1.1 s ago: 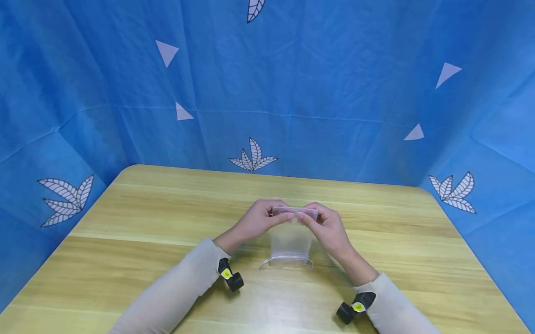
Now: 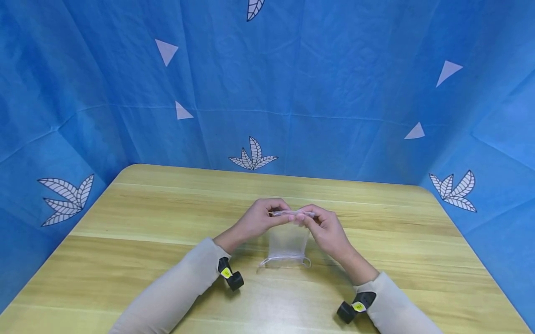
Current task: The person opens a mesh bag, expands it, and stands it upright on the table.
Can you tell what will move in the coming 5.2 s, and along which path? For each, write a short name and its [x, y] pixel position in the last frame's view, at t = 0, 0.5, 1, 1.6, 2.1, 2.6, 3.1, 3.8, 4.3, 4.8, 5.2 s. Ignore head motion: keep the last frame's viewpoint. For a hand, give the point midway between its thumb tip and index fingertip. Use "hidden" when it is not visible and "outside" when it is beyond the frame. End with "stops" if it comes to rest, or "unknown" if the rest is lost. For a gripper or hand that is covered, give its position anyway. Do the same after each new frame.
left hand: [295, 217] [296, 214] [296, 213] [295, 213] [295, 213] [293, 211] [294, 212] [290, 205] [292, 208] [295, 212] [296, 213]
right hand: [299, 216] [300, 217] [301, 219] [301, 216] [302, 213] [305, 210] [308, 209] [310, 203] [301, 211] stops

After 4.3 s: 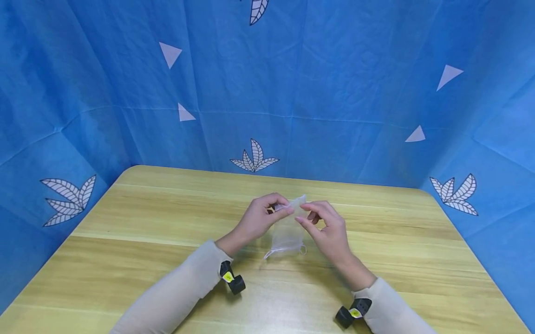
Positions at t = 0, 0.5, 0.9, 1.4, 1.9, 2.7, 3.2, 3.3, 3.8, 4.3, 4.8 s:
translucent white mesh drawstring bag: [288, 227] [290, 229] [291, 230] [295, 231] stops
left hand: [294, 210] [297, 214] [297, 215] [296, 214] [299, 215] [299, 219] [297, 215] [295, 215] [295, 211] stops

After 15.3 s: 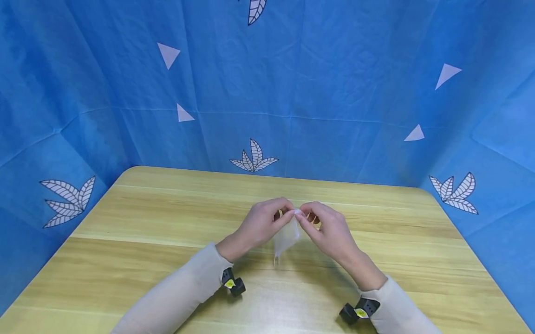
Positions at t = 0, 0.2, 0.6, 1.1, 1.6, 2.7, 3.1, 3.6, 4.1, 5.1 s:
translucent white mesh drawstring bag: [288, 234] [289, 237] [291, 239] [292, 238] [292, 235] [294, 207] [296, 206] [294, 204] [297, 202] [299, 202]

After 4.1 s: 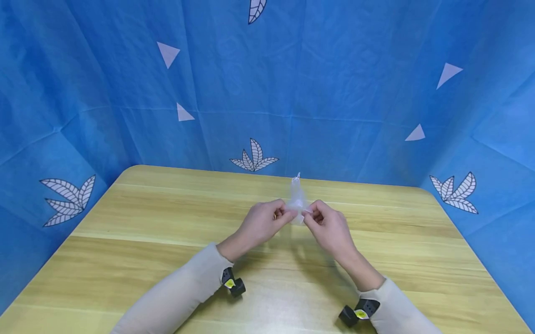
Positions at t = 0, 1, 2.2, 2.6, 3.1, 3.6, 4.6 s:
translucent white mesh drawstring bag: [298, 201] [299, 201] [299, 203] [299, 204] [293, 216] [297, 223] [297, 229]

